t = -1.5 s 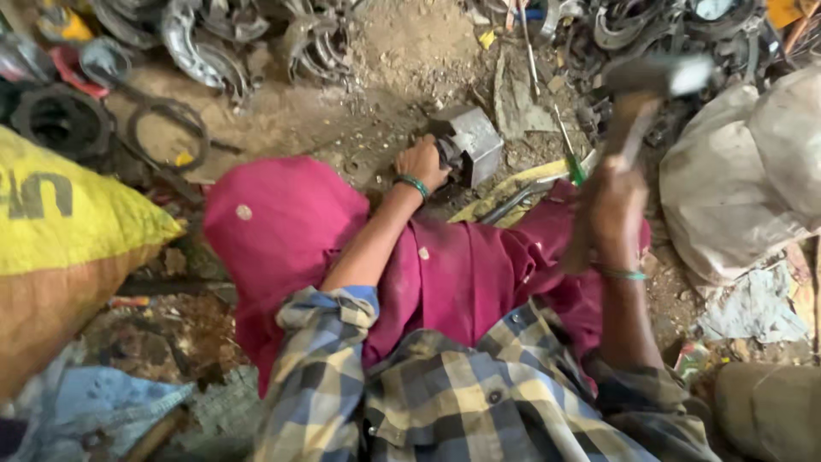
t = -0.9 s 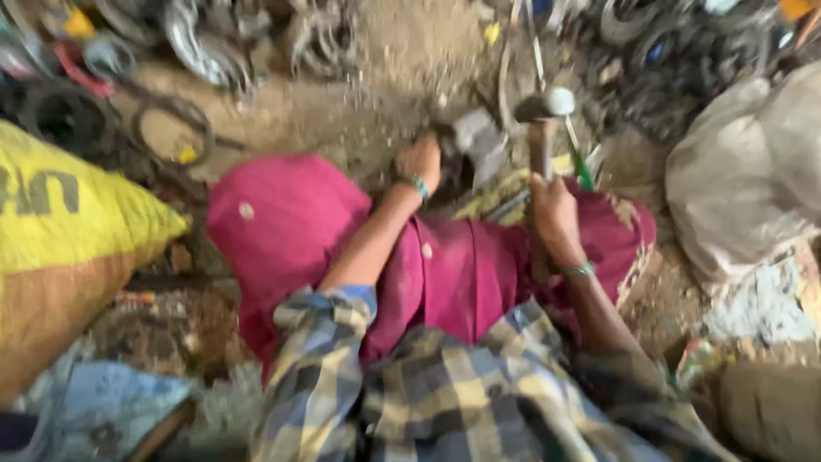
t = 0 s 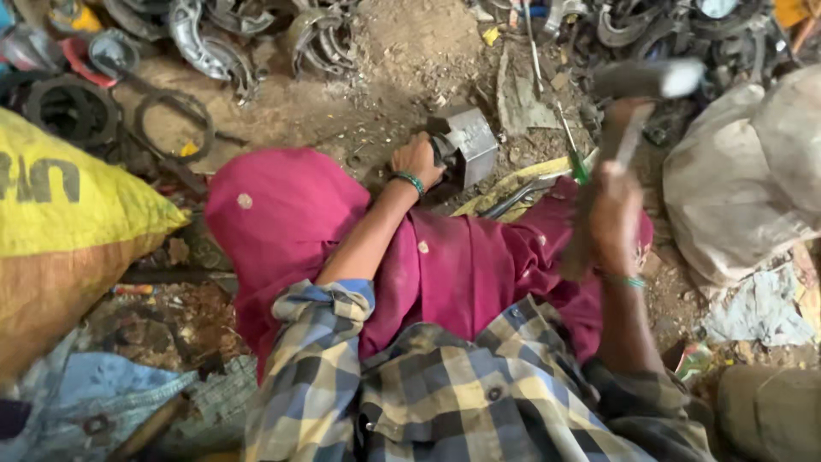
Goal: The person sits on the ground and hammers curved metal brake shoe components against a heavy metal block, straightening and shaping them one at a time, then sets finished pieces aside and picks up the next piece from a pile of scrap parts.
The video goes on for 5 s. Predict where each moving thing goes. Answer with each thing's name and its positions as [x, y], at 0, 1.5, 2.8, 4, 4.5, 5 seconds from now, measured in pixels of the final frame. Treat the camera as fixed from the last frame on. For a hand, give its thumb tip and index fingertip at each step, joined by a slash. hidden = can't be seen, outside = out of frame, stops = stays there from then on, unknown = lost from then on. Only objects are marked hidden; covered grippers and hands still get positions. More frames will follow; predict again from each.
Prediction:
wooden-handled hammer: [618, 144] [540, 167] [517, 202] stops
dark grey rag: [444, 154] [438, 155] [410, 133] [377, 145] [342, 82] [332, 79]
curved metal brake shoe: [437, 127] [434, 128] [426, 123] [425, 139] hidden hidden
left hand: [443, 165]/[424, 140] [442, 164]/[423, 135] [400, 140]/[391, 118] [383, 166]/[388, 152] [351, 99]/[341, 59] [342, 87]/[327, 57]
right hand: [615, 171]/[598, 185] [537, 179]/[539, 183] [467, 162]/[467, 140] [445, 157]/[453, 131] [759, 201]/[771, 191] [601, 166]/[610, 159]

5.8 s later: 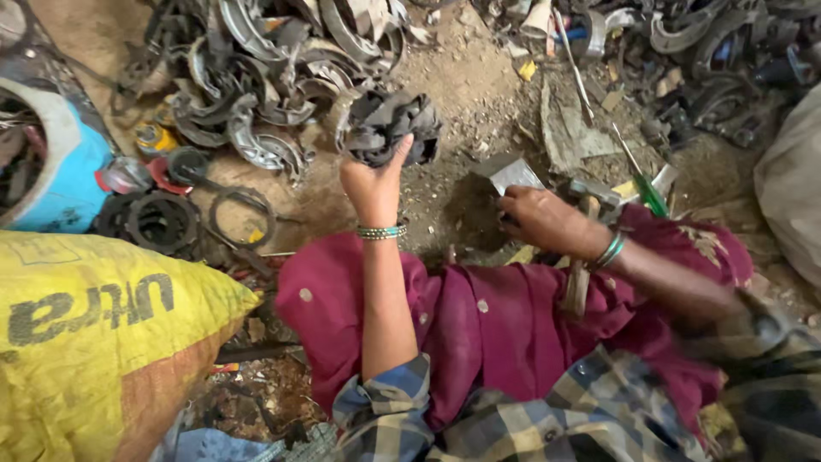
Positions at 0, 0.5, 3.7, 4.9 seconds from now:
dark grey rag: [389, 126] [394, 126] [390, 213] [414, 218]
left hand: [408, 136]/[387, 127] [412, 141]/[380, 125] [356, 221]/[333, 204] [383, 202]/[374, 192]
right hand: [498, 219]/[495, 201] [579, 89]/[589, 58] outside [759, 209]/[783, 174]

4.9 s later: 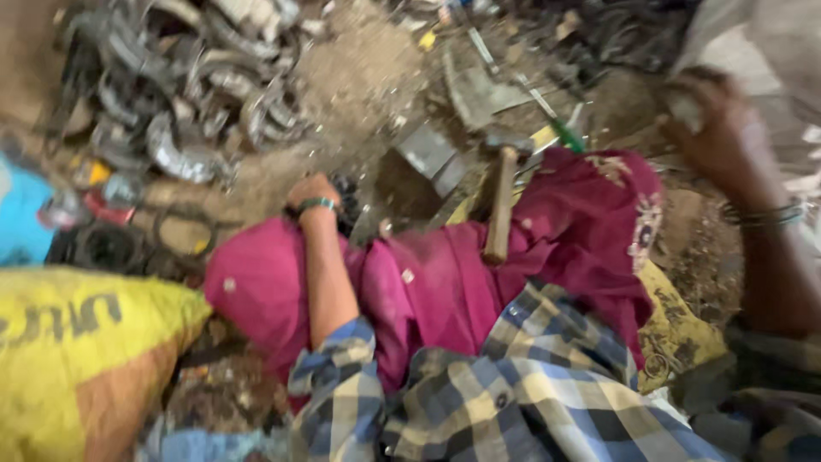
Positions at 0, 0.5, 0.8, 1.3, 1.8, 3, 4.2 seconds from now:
dark grey rag: [336, 199] [320, 188] stops
hexagonal metal block: [426, 163] [426, 163] [417, 153] [430, 145] [420, 137] [424, 126] [427, 129]
left hand: [331, 196]/[323, 189] [357, 181]/[344, 145] [456, 217]/[415, 171] [446, 203]/[433, 173] [476, 163]/[444, 162] [416, 182]/[405, 166] [457, 212]/[452, 183]
right hand: [658, 125]/[673, 86] [451, 177]/[451, 128] [411, 178]/[420, 117] [423, 162]/[448, 120] [427, 140]/[423, 99] [428, 146]/[420, 107] [427, 147]/[421, 108]

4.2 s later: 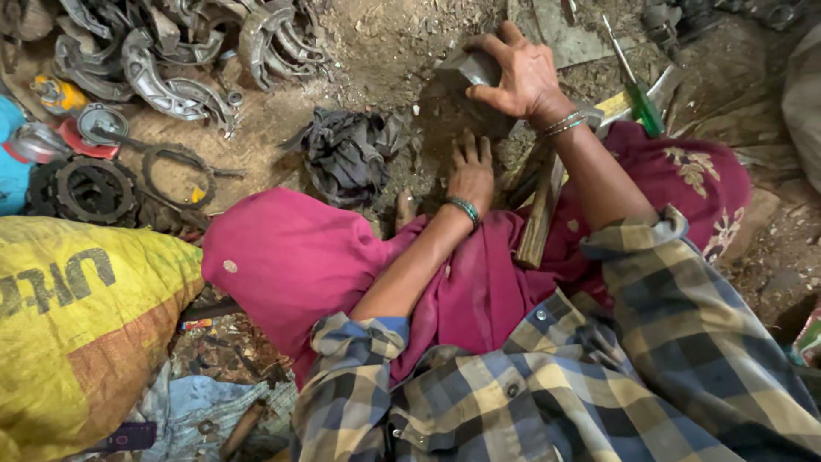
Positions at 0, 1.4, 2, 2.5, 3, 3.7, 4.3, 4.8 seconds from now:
dark grey rag: [346, 155] [346, 155] [346, 155] [346, 155] [346, 155] [381, 132] [469, 177] [478, 175]
curved metal brake shoe: hidden [268, 16] [284, 28] [451, 132] [477, 119] [493, 152] [506, 144] [502, 144]
left hand: [487, 170]/[486, 134] [279, 29]/outside [282, 48]/[264, 32] [412, 139]/[425, 124] [368, 113]/[344, 71] [364, 141]/[327, 114] [446, 183]/[436, 136] [471, 181]/[455, 128]
right hand: [469, 97]/[469, 44] [590, 84]/[593, 67] [577, 80]/[575, 70] [522, 135]/[519, 102] [497, 138]/[504, 120] [512, 140]/[512, 140] [524, 123]/[518, 130] [520, 128]/[512, 129]

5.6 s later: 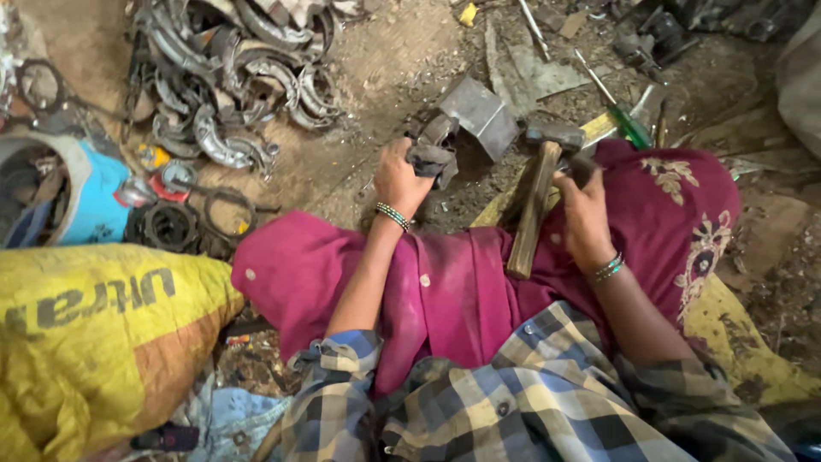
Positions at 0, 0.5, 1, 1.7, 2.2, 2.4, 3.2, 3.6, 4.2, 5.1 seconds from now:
wooden-handled hammer: [536, 195] [534, 199] [544, 197] [506, 155] [499, 160] [507, 165] [537, 26] [520, 46] [501, 32] [500, 161]
dark grey rag: [432, 157] [445, 158] [450, 155] [460, 151] [465, 141] [468, 138] [469, 151] [471, 149] [469, 151] [470, 144]
curved metal brake shoe: [439, 128] [446, 140] [453, 139] [473, 127] [469, 121] [475, 117] [486, 130] [488, 126] [488, 133] [476, 124]
left hand: [432, 167]/[411, 141] [441, 177]/[424, 150] [451, 179]/[426, 145] [468, 165]/[446, 142] [470, 154]/[454, 136] [471, 152]/[456, 133] [472, 164]/[459, 147] [473, 163]/[459, 144] [467, 172]/[457, 152] [470, 154]/[460, 140]
right hand: [559, 171]/[567, 156] [533, 192]/[520, 199] [541, 177]/[538, 182] [506, 185]/[538, 155] [510, 179]/[533, 158] [514, 177]/[536, 161] [545, 3]/outside [513, 45]/[525, 47] [520, 32]/[534, 21] [513, 166]/[532, 158]

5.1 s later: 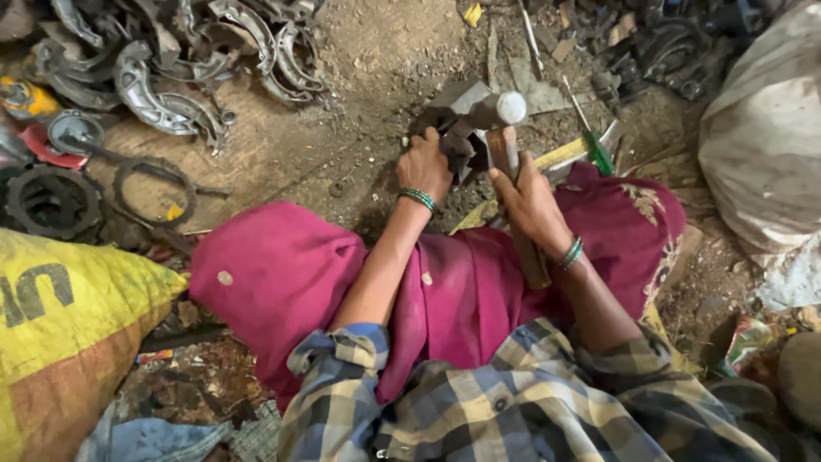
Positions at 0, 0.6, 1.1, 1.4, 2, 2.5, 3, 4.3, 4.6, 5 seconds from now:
wooden-handled hammer: [511, 173] [791, 162] [712, 101] [799, 151] [815, 142] [606, 111] [562, 132] hidden [588, 100] [815, 133]
curved metal brake shoe: [450, 127] [470, 123] [462, 118] [465, 122] [461, 121] [458, 122] [460, 124] [458, 126] [434, 118] [452, 131]
left hand: [440, 156]/[432, 140] [445, 153]/[438, 139] [439, 147]/[432, 133] [440, 150]/[435, 139] [439, 155]/[432, 141] [440, 151]/[428, 131] [436, 138]/[424, 138] [437, 155]/[429, 141] [434, 153]/[416, 128] [432, 160]/[422, 145]
right hand: [496, 176]/[511, 170] [773, 164]/[787, 128] [674, 116]/[669, 121] [788, 140]/[780, 112] outside [598, 112]/[604, 126] [554, 138]/[555, 139] unknown

